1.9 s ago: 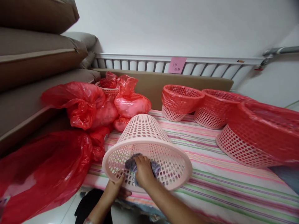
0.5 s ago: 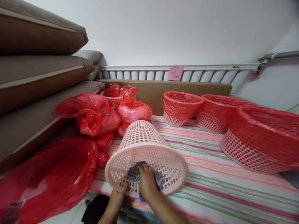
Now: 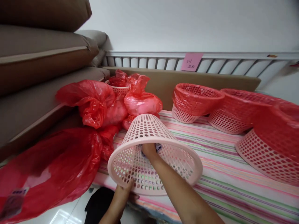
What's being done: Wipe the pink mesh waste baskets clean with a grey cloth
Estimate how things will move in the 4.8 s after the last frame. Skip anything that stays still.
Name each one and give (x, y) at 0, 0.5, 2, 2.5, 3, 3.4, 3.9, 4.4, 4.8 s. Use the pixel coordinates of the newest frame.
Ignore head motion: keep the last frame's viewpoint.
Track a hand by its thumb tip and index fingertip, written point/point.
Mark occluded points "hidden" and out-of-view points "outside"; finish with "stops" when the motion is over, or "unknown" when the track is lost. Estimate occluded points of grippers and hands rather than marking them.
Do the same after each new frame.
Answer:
pink mesh waste basket: (152, 154) (175, 161) (156, 155) (159, 153) (159, 152) (151, 154) (149, 154) (147, 153) (145, 151)
grey cloth: (152, 149) (166, 189) (151, 172) (157, 146) (157, 185) (152, 181) (151, 148) (143, 167) (145, 183)
left hand: (134, 176)/(131, 171) (150, 187)/(147, 176) (135, 175)/(133, 168) (140, 176)/(136, 171) (142, 176)/(140, 172) (133, 175)/(130, 168) unknown
right hand: (144, 142)/(141, 134) (167, 198)/(156, 177) (152, 177)/(143, 166) (148, 138)/(148, 130) (157, 195)/(146, 182) (149, 186)/(141, 176) (143, 139)/(142, 132) (142, 171)/(136, 165) (143, 193)/(136, 184)

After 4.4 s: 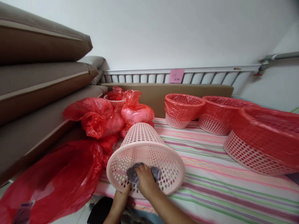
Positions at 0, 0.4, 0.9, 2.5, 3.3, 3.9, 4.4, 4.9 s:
pink mesh waste basket: (145, 159) (143, 157) (144, 160) (166, 165) (154, 165) (152, 165) (154, 164) (147, 164)
grey cloth: (142, 172) (144, 187) (141, 168) (153, 185) (144, 161) (141, 202) (142, 162) (137, 175)
left hand: (131, 181)/(130, 177) (132, 179)/(128, 177) (132, 181)/(129, 174) (142, 185)/(142, 179) (134, 185)/(133, 179) (133, 185)/(133, 181) (130, 184)/(128, 178) (125, 182)/(125, 178)
right hand: (140, 176)/(135, 171) (142, 197)/(136, 189) (151, 162)/(151, 154) (155, 189)/(153, 171) (142, 147)/(142, 142) (145, 200)/(139, 187) (143, 147)/(143, 140) (141, 174)/(138, 165)

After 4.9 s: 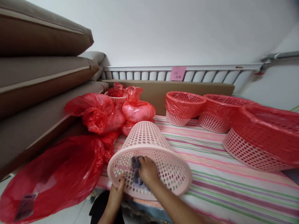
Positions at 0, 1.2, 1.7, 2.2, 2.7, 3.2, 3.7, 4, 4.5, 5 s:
pink mesh waste basket: (148, 159) (157, 161) (149, 160) (150, 155) (148, 156) stops
grey cloth: (137, 170) (148, 158) (138, 174) (140, 152) (137, 182) (138, 175) (137, 153) (134, 176) (134, 164) hidden
left hand: (126, 176)/(126, 172) (128, 169)/(128, 166) (127, 175)/(127, 172) (133, 177)/(131, 174) (130, 177)/(129, 171) (129, 178)/(127, 174) stops
right hand: (142, 169)/(139, 160) (150, 145)/(148, 138) (143, 169)/(139, 164) (140, 143)/(138, 138) (141, 181)/(137, 171) (144, 170)/(140, 164) (138, 144)/(136, 139) (138, 173)/(135, 165) (139, 160)/(135, 155) unknown

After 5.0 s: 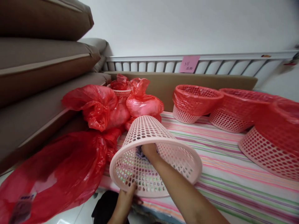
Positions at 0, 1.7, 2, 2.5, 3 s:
grey cloth: hidden (139, 163) (140, 182) (136, 164) hidden
left hand: (136, 180)/(132, 173) (139, 182)/(134, 174) (132, 179)/(129, 172) (128, 177)/(124, 169) (129, 178)/(126, 171)

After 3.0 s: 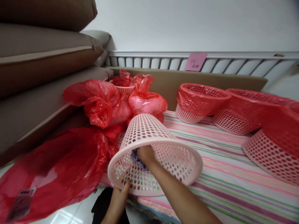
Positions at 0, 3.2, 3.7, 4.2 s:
grey cloth: hidden (138, 186) (139, 181) (140, 176)
left hand: (130, 176)/(127, 168) (131, 174)/(131, 170) (136, 174)/(136, 176) (135, 176)/(133, 171)

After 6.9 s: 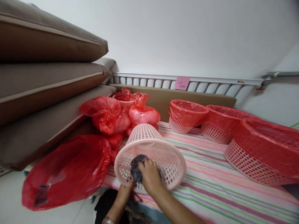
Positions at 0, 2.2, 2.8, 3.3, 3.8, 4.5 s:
grey cloth: (139, 168) (147, 161) (141, 185) (140, 187) (141, 188) (143, 188)
right hand: (146, 170)/(140, 163) (145, 145)/(145, 138) (145, 191)/(139, 177) (147, 187)/(142, 173) unknown

